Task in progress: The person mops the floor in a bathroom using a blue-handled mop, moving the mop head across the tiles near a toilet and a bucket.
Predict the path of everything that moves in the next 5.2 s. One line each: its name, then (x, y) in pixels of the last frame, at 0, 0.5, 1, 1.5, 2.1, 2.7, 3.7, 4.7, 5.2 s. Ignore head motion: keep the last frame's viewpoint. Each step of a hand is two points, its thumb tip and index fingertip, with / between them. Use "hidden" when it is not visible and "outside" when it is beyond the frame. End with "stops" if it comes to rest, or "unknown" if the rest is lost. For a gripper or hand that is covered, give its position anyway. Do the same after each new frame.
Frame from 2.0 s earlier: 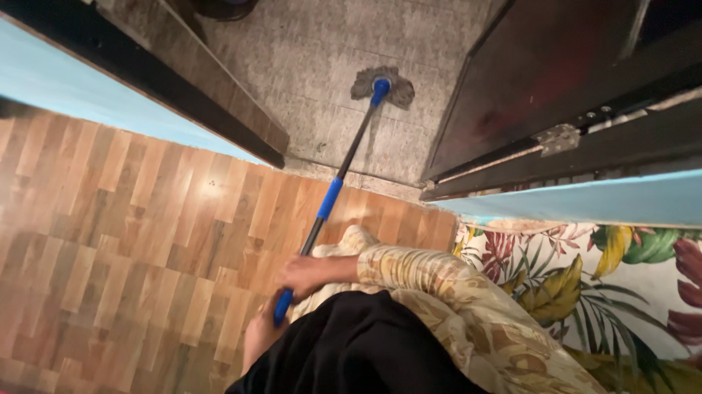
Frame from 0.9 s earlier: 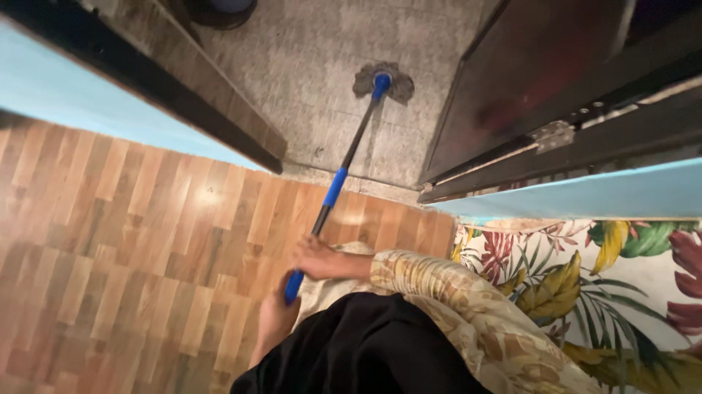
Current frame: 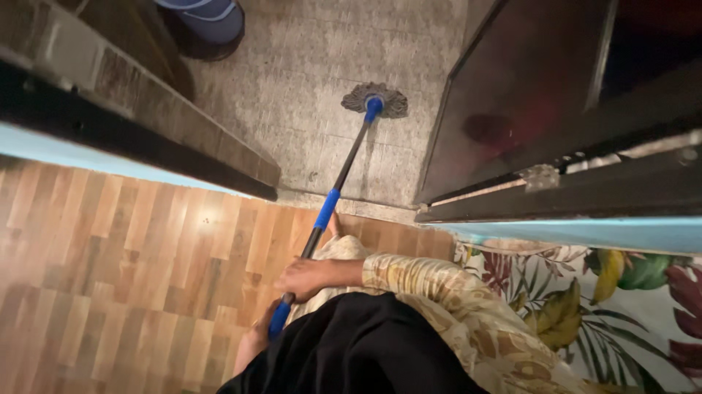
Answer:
blue-handled mop with grey head: (328, 208) (338, 88) (337, 93) outside outside outside outside outside outside
left hand: (278, 325)/(272, 294) (302, 176)/(298, 153) (279, 174)/(275, 151) (341, 73)/(337, 65) (466, 37)/(467, 40) outside outside outside outside
right hand: (294, 298)/(293, 289) (310, 159)/(303, 144) (290, 175)/(286, 169) (360, 73)/(358, 61) (452, 73)/(444, 73) outside outside outside outside

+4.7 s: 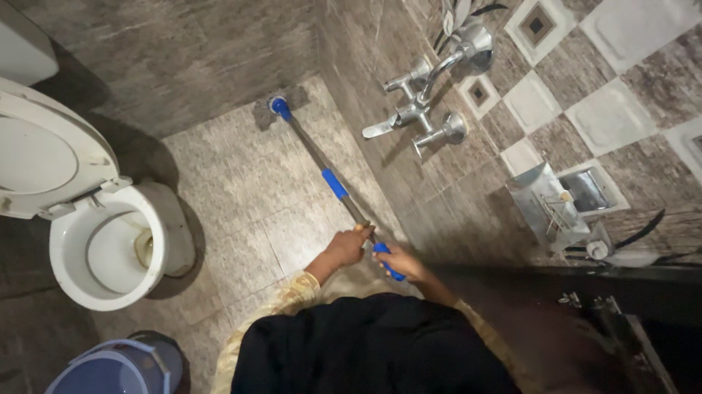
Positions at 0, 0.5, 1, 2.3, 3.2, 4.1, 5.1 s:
blue-handled mop with grey head: (335, 183) (358, 225) (300, 185) (302, 237) (295, 226) (269, 216) (297, 241)
left hand: (361, 252)/(374, 228) (388, 289)/(410, 277) (330, 238)/(338, 228) (336, 304)/(342, 289) (344, 312)/(349, 280) (312, 279)/(319, 261) (333, 303)/(341, 288)
right hand: (376, 258)/(378, 259) (432, 324)/(434, 318) (344, 266)/(346, 268) (355, 343)/(357, 333) (341, 290)/(338, 277) (316, 282)/(317, 280) (345, 314)/(346, 311)

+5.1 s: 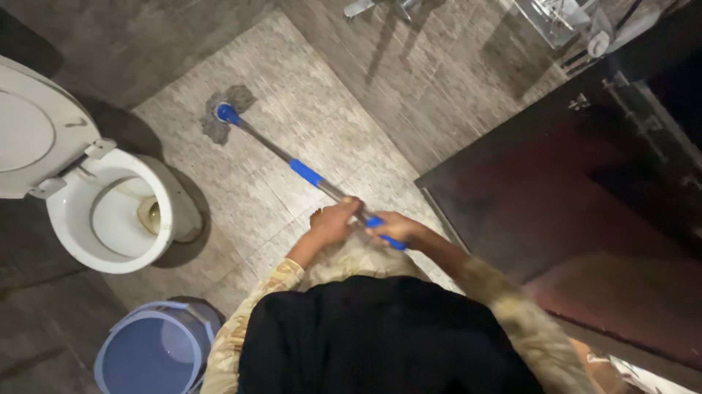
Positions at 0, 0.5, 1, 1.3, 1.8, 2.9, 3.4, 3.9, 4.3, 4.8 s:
blue-handled mop with grey head: (306, 173) (344, 190) (335, 186) (304, 150) (354, 194) (407, 207) (382, 175) (385, 231) (389, 231) (432, 319)
left hand: (356, 227)/(360, 211) (401, 241)/(408, 228) (374, 240)/(385, 232) (341, 201)/(349, 197) (405, 261)/(408, 260) (449, 261)/(455, 256) (447, 254)/(438, 236) (477, 341)/(473, 324) (462, 316)/(453, 306) outside
right hand: (370, 234)/(370, 232) (431, 251)/(426, 252) (398, 264)/(399, 252) (359, 222)/(357, 213) (425, 292)/(423, 273) (488, 297)/(478, 282) (398, 234)/(394, 236) (393, 298)/(388, 303) (400, 296)/(395, 301) (445, 373)/(442, 379)

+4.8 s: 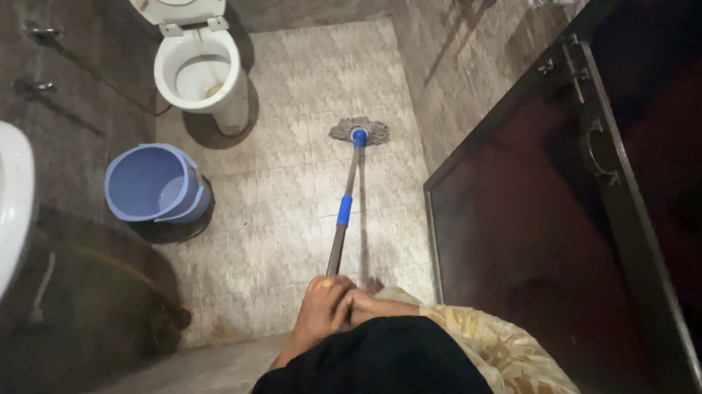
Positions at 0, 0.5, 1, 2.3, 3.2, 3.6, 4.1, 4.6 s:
blue-handled mop with grey head: (344, 210) (362, 205) (353, 260) (342, 322) (355, 341) (377, 322) (397, 378) (386, 324)
left hand: (350, 297)/(351, 285) (369, 276)/(367, 268) (348, 350)/(352, 340) outside outside outside outside outside
right hand: (331, 285)/(325, 289) (342, 263)/(334, 262) (331, 349)/(325, 349) (331, 388)/outside outside outside outside outside

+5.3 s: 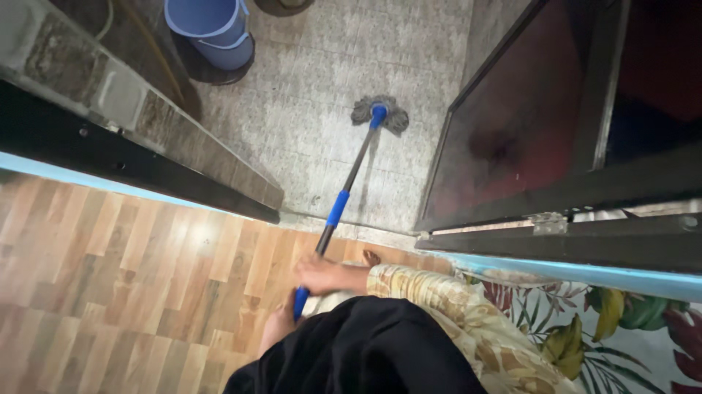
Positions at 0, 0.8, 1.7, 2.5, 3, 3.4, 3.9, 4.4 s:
blue-handled mop with grey head: (338, 208) (326, 243) (349, 181) (380, 121) (378, 187) (375, 172) (358, 267) (359, 220)
left hand: (302, 315)/(292, 286) (279, 347)/(272, 317) (305, 276)/(299, 246) (354, 211)/(349, 178) (370, 300)/(389, 265) (368, 276)/(379, 237) (363, 392)/(380, 375) (357, 318)/(360, 297)
right hand: (305, 287)/(305, 281) (286, 337)/(283, 324) (297, 261)/(296, 273) (358, 171)/(354, 181) (382, 263)/(373, 265) (373, 237)/(368, 243) (376, 343)/(371, 348) (361, 274)/(356, 282)

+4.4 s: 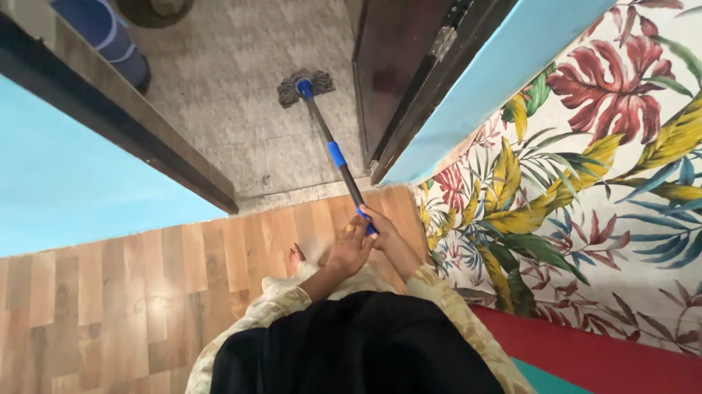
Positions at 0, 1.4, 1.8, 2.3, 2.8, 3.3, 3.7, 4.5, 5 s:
blue-handled mop with grey head: (337, 154) (393, 198) (377, 189) (380, 206) (373, 219) (376, 250) (378, 269) (402, 313) (385, 240)
left hand: (377, 238)/(370, 221) (431, 272)/(429, 251) (429, 264)/(426, 244) (425, 288)/(417, 258) (407, 300)/(401, 280) (404, 335)/(400, 308) (431, 381)/(434, 347) outside (433, 360)/(412, 322)
right hand: (361, 205)/(360, 215) (454, 260)/(446, 268) (418, 245)/(412, 249) (427, 264)/(422, 272) (406, 271)/(401, 279) (421, 312)/(416, 319) (429, 330)/(421, 335) (446, 380)/(448, 384) (413, 286)/(412, 297)

